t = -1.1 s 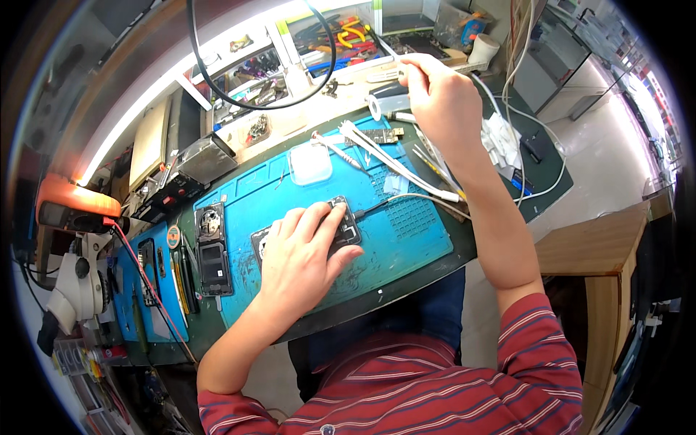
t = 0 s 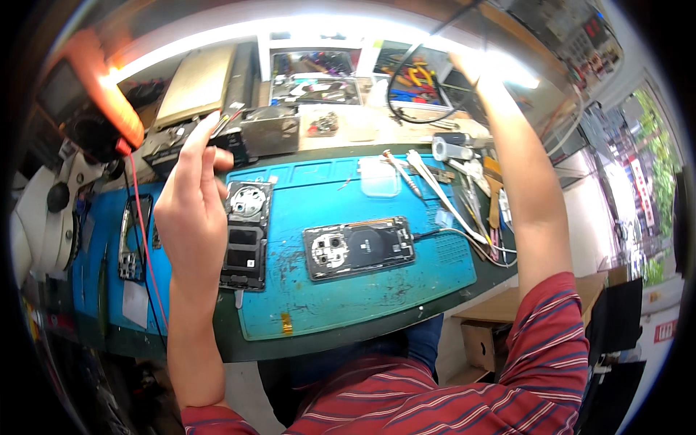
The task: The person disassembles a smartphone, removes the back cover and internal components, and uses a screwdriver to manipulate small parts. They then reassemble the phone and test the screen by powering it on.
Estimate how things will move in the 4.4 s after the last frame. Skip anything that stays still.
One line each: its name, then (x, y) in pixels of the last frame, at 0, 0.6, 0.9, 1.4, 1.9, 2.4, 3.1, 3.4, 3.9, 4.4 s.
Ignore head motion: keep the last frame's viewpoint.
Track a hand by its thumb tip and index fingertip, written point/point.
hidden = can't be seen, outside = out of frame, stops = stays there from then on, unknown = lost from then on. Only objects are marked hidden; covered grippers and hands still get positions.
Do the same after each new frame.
smartphone with exposed back: (359, 248) (359, 248) (359, 248) (359, 248) (355, 224) (360, 200) (362, 207) stops
white and blue glue tube: hidden hidden (473, 90) (468, 196) (457, 193) stops
left hand: (214, 157)/(217, 124) (245, 168)/(249, 144) (306, 284)/(316, 202) (307, 281)/(323, 208) (309, 229)/(298, 193) (289, 197)/(295, 185) stops
right hand: (443, 53)/(452, 49) (449, 41)/(455, 43) (482, 101)/(479, 93) (467, 213)/(480, 191) (389, 228)/(380, 210) (391, 209)/(377, 175) (401, 199)/(380, 182) stops

